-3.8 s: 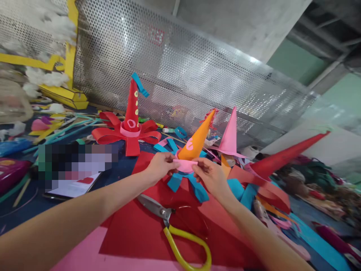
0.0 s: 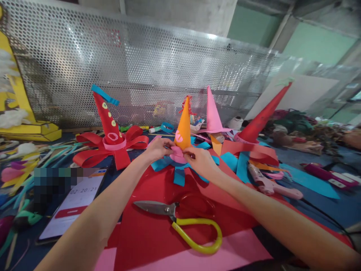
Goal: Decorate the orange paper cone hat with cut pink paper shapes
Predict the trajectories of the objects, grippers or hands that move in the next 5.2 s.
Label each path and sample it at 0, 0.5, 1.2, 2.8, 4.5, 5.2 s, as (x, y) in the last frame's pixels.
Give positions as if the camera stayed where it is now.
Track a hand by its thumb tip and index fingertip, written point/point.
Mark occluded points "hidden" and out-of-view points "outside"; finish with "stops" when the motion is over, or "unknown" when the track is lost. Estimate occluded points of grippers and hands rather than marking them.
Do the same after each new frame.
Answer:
orange paper cone hat with blue loops: (183, 138) (183, 138) (183, 135) (178, 146) (182, 143) (184, 139)
pink petal-shaped paper cutout: (177, 154) (176, 153) (177, 151) (181, 144) (187, 154) (182, 159)
left hand: (174, 153)/(176, 149) (174, 152)/(173, 149) (171, 147)/(177, 139) (176, 168)/(171, 145) (173, 161)/(172, 141) (180, 157)/(179, 154)
right hand: (186, 155)/(183, 155) (182, 158)/(189, 134) (186, 154)/(187, 151) (186, 160)/(181, 158) (192, 149)/(188, 149) (185, 157)/(184, 157)

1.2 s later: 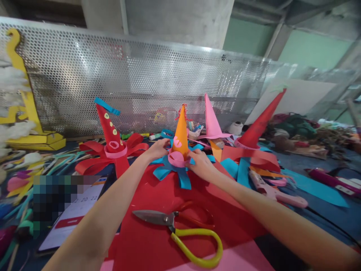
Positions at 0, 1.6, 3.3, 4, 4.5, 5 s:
orange paper cone hat with blue loops: (181, 142) (176, 153) (181, 151) (183, 146) stops
pink petal-shaped paper cutout: (177, 158) (179, 151) (185, 161) (180, 166) (180, 161) (182, 159)
left hand: (170, 155)/(176, 146) (174, 175)/(169, 152) (172, 168)/(171, 149) (179, 164)/(177, 162) (176, 156)/(176, 157) (186, 167)/(178, 154)
right hand: (185, 161)/(186, 157) (184, 168)/(180, 166) (190, 156)/(186, 157) (184, 165)/(183, 164) (189, 162)/(185, 164) (191, 164)/(190, 168)

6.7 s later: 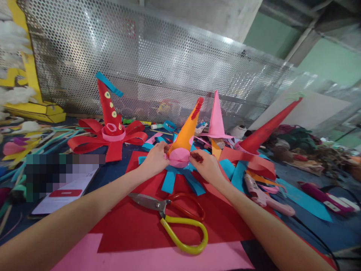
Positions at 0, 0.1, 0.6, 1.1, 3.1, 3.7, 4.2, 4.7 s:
pink petal-shaped paper cutout: (179, 156) (179, 156) (183, 153) stops
left hand: (168, 159)/(169, 152) (166, 159)/(166, 151) (175, 152)/(175, 154) (184, 157)/(185, 155) unknown
right hand: (189, 157)/(190, 156) (189, 156)/(190, 156) (194, 153)/(193, 154) (192, 156)/(189, 157) (187, 152)/(187, 153) (191, 149)/(187, 150) (192, 148)/(186, 143) (190, 149)/(187, 148)

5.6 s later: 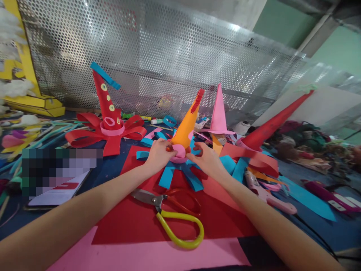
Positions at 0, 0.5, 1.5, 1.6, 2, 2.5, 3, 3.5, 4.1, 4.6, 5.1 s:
pink petal-shaped paper cutout: (179, 151) (179, 150) (176, 149) (176, 148) (174, 150) (173, 151) (176, 156) (175, 156) (182, 153) (158, 138) (144, 146)
left hand: (176, 152)/(174, 152) (176, 152)/(174, 153) (171, 146)/(171, 147) (170, 145)/(170, 146) (173, 144)/(171, 148) (172, 152)/(169, 156) (174, 155)/(171, 159) (174, 154)/(174, 159) (178, 157)/(179, 160) (158, 138)/(157, 143) (145, 145)/(143, 149)
right hand: (187, 154)/(191, 146) (183, 153)/(190, 140) (183, 153)/(191, 142) (183, 152)/(190, 145) (180, 154)/(182, 159) (177, 157)/(178, 161) (181, 163)/(183, 170) (179, 167)/(179, 171) (184, 164)/(182, 165) (195, 139)/(192, 140) (180, 139)/(180, 134)

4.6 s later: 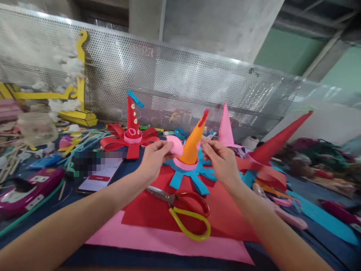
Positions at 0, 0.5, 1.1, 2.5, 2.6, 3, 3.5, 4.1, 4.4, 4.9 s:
pink petal-shaped paper cutout: (175, 145) (163, 151) (165, 154) (155, 145) (155, 145) (167, 153) (181, 163) (189, 156) (187, 156) (187, 158)
left hand: (175, 145)/(173, 149) (164, 150)/(161, 154) (166, 157)/(162, 156) (156, 146)/(153, 147) (155, 146)/(153, 147) (165, 157)/(163, 153) (172, 168)/(174, 164) (181, 174)/(185, 172) (182, 172)/(185, 171) (182, 169)/(185, 167)
right hand: (202, 148)/(200, 149) (189, 150)/(190, 145) (193, 151)/(194, 147) (161, 181)/(165, 185) (153, 180)/(157, 186) (174, 161)/(171, 162) (186, 158)/(187, 163) (191, 152)/(192, 151) (191, 153)/(190, 153) (189, 155)/(191, 156)

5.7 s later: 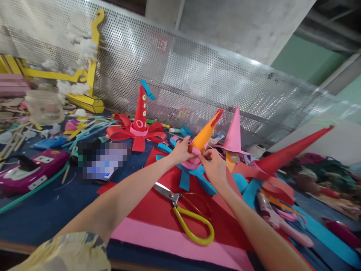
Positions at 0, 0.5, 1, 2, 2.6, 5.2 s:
pink petal-shaped paper cutout: (196, 153) (197, 154) (196, 154) (195, 154) (194, 154) (151, 214)
left hand: (197, 157)/(192, 138) (197, 158)/(194, 143) (196, 153)/(194, 144) (195, 154)/(195, 143) (195, 154)/(194, 144) (151, 214)/(159, 210)
right hand: (200, 153)/(205, 157) (195, 159)/(203, 152) (195, 159)/(202, 152) (195, 160)/(201, 153) (195, 161)/(202, 155) (215, 200)/(207, 194)

